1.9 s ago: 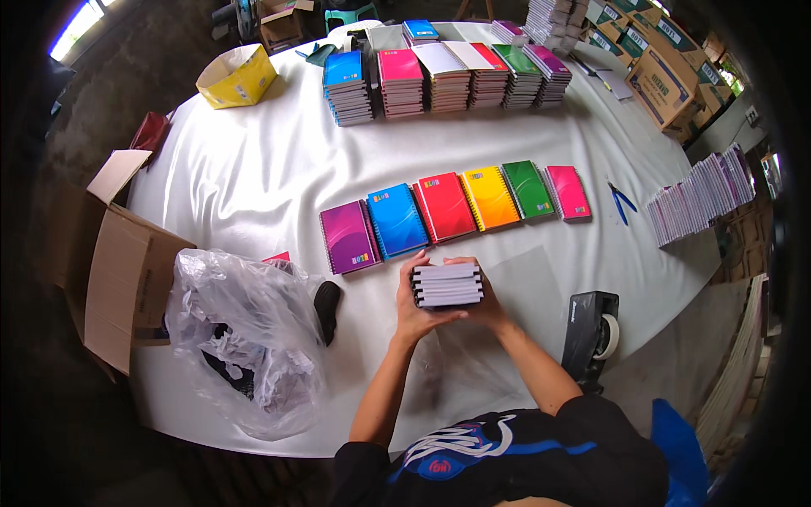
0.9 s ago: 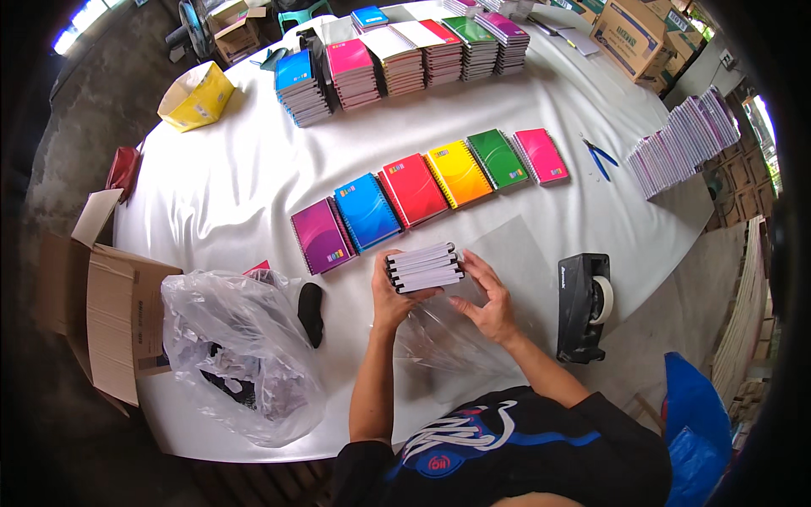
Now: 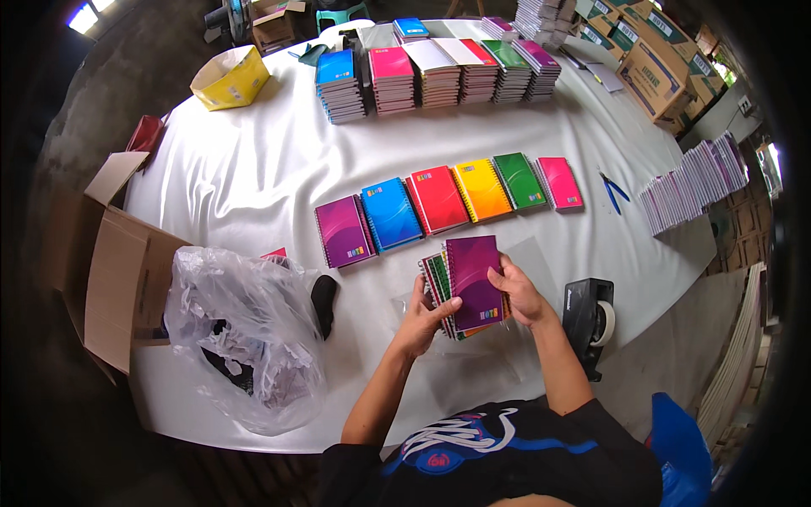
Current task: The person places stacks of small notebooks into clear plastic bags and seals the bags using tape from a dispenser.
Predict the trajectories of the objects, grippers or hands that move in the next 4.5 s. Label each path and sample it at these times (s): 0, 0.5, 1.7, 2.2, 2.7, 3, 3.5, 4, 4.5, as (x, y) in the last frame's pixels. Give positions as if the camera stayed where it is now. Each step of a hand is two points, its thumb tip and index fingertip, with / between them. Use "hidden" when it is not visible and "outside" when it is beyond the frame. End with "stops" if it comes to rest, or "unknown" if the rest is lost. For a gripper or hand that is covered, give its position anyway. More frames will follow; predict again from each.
stack of small spiral notebooks: (468, 286) (420, 296) (459, 319) (490, 292) (492, 292) (492, 293) (490, 292) (485, 290) (492, 288)
left hand: (459, 298)/(442, 268) (402, 314)/(407, 287) (428, 300)/(428, 289) (503, 330)/(452, 257) (502, 315)/(458, 267) (496, 334)/(468, 306) (474, 316)/(460, 273) (477, 316)/(462, 273) (485, 314)/(468, 269)
right hand: (488, 266)/(478, 250) (444, 248)/(436, 242) (475, 329)/(477, 308) (481, 326)/(500, 266) (482, 312)/(504, 275) (480, 316)/(505, 275) (478, 315)/(500, 275) (492, 332)/(522, 290) (488, 311)/(509, 265)

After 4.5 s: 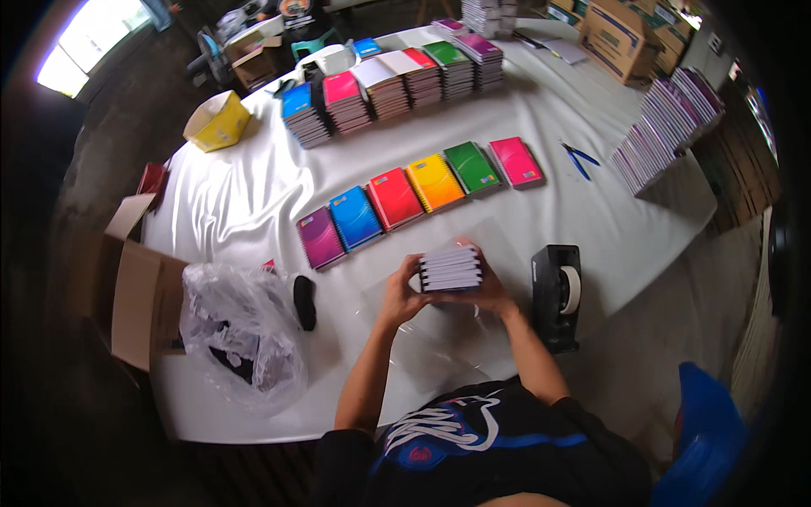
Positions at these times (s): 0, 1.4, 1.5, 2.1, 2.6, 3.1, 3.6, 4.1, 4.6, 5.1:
stack of small spiral notebooks: (450, 270) (479, 344) (482, 341) (489, 335) (481, 333) (471, 336) (522, 322) (548, 325) (501, 311) (457, 298)
clear plastic bag: (427, 327) (427, 327) (427, 327) (427, 318) (409, 332) (429, 311) (425, 307) (458, 310) (421, 337) (406, 342)
left hand: (446, 295)/(425, 255) (429, 314)/(401, 290) (415, 334)/(377, 320) (439, 329)/(411, 319) (401, 325)/(360, 304) (410, 292)/(389, 268) (416, 276)/(387, 265) (439, 270)/(391, 242) (411, 301)/(358, 263) (392, 351)/(361, 320)
right hand: (448, 292)/(465, 247) (485, 356)/(476, 331) (488, 353)/(480, 331) (503, 346)/(488, 328) (498, 346)/(483, 324) (487, 356)/(467, 331) (509, 361)/(520, 338) (521, 367)/(538, 342) (515, 339)/(504, 294) (454, 305)/(450, 284)

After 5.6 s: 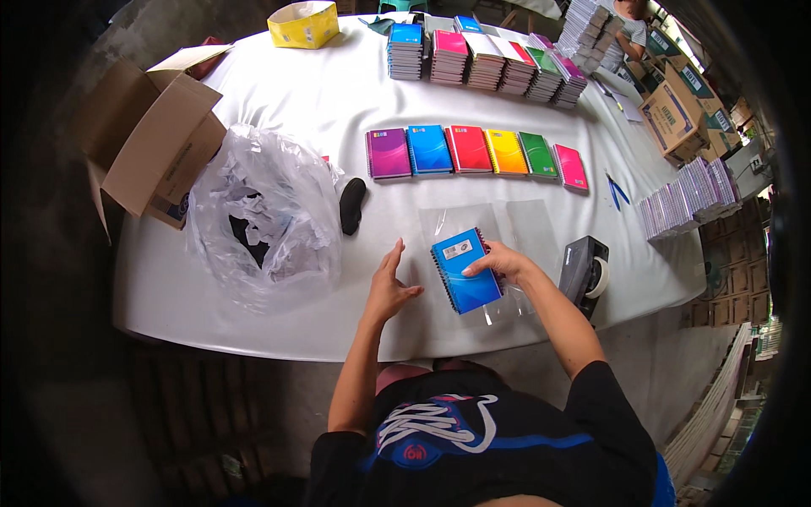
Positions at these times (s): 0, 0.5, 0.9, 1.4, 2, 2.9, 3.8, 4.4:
stack of small spiral notebooks: (466, 270) (454, 263) (454, 261) (454, 250) (457, 260) stops
left hand: (420, 290)/(398, 235) (416, 292)/(394, 234) (441, 287)/(410, 226) (472, 287)/(443, 215) (453, 290)/(455, 248) (460, 288)/(468, 249) (477, 289)/(457, 240) (458, 266)/(457, 250)
right hand: (466, 273)/(460, 254) (455, 266)/(450, 251) (452, 266)/(451, 249) (445, 255)/(473, 225) (499, 270)/(528, 236) (456, 200)/(451, 176) (469, 267)/(464, 261) (461, 271)/(441, 221)

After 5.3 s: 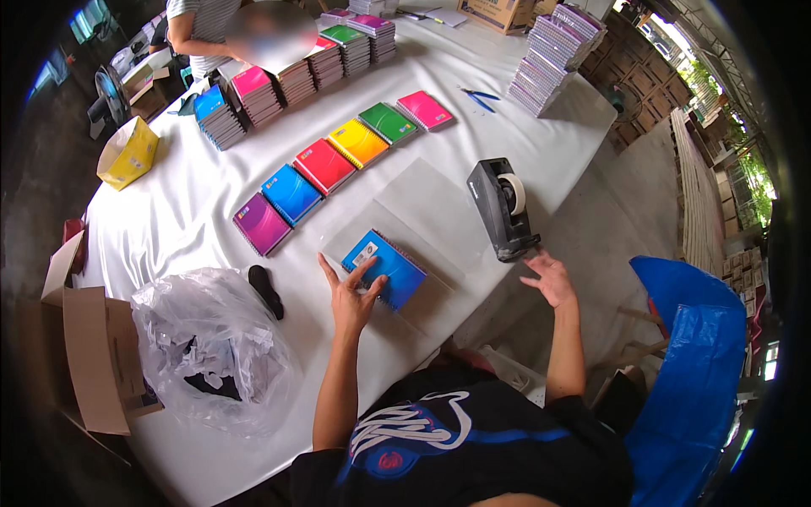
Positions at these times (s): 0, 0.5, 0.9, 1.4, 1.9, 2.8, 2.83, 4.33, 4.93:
clear plastic bag: (384, 275) (388, 277) (390, 276) (395, 272) (388, 276) (396, 273) (390, 274) (401, 277) (398, 279)
left hand: (383, 277)/(370, 259) (385, 283)/(360, 250) (389, 284)/(357, 247) (387, 286)/(356, 248) (385, 286)/(355, 248) (391, 280)/(334, 250) (389, 283)/(327, 259) (394, 316)/(401, 283) (371, 265)/(372, 247)
right hand: (545, 257)/(540, 255) (394, 276)/(374, 232) (375, 262)/(353, 206) (521, 226)/(405, 162) (587, 406)/(447, 287) (396, 260)/(389, 218) (392, 263)/(383, 226) (425, 293)/(409, 258) (421, 281)/(400, 279)

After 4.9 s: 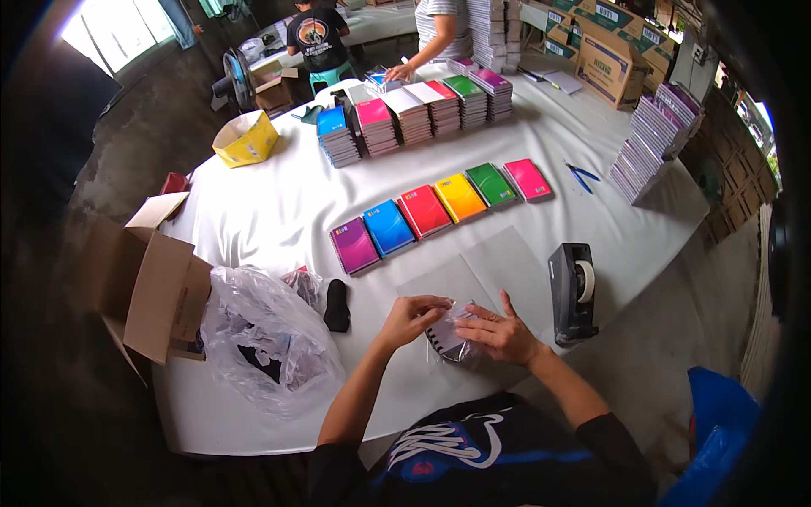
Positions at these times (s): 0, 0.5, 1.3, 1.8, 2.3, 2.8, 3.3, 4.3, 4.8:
piece of clear tape: hidden hidden hidden hidden hidden hidden hidden (589, 315) (530, 348)
left hand: (438, 314)/(444, 298) (450, 362)/(451, 324) (425, 376)/(450, 335) (425, 382)/(455, 341) (457, 351)/(460, 337) (450, 321)/(435, 308) (451, 330)/(439, 297) (449, 341)/(457, 332) (452, 342)/(451, 328)
right hand: (477, 341)/(458, 334) (475, 349)/(458, 333) (589, 348)/(590, 346) (457, 335)/(445, 275) (489, 342)/(473, 309) (458, 318)/(456, 299) (459, 321)/(454, 315) (602, 333)/(593, 339) (535, 339)/(529, 339)

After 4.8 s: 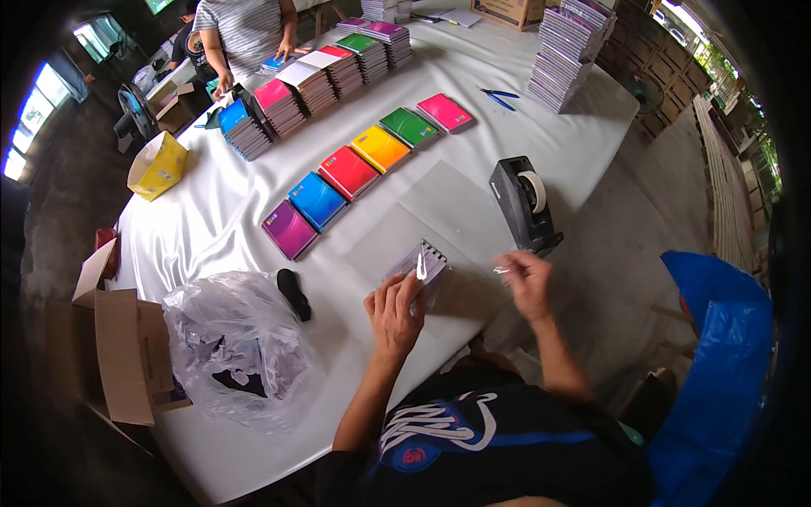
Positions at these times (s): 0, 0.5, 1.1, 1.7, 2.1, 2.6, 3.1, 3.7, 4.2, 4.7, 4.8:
stack of small spiral notebooks: (418, 273) (422, 273) (424, 244) (417, 275) stops
clear plastic bag: (419, 274) (422, 274) (426, 246) (418, 274) stops
piece of clear tape: (502, 270) (432, 276) hidden hidden hidden hidden hidden hidden hidden hidden hidden
left hand: (420, 290)/(413, 275) (429, 300)/(420, 271) (424, 266)/(368, 213) (432, 301)/(416, 288) (424, 330)/(390, 305) (421, 324)/(409, 278) (408, 317)/(416, 268) (400, 321)/(430, 269) (394, 325)/(428, 272) (388, 317)/(432, 269) (390, 318)/(431, 270)
right hand: (504, 260)/(497, 262) (429, 279)/(440, 298) (425, 352)/(406, 324) (460, 293)/(438, 271) (471, 291)/(453, 258) (463, 296)/(426, 279) (399, 248)/(389, 240) (554, 228)/(552, 233) (559, 253)/(557, 253) (418, 256)/(393, 214) (430, 246)/(406, 196)

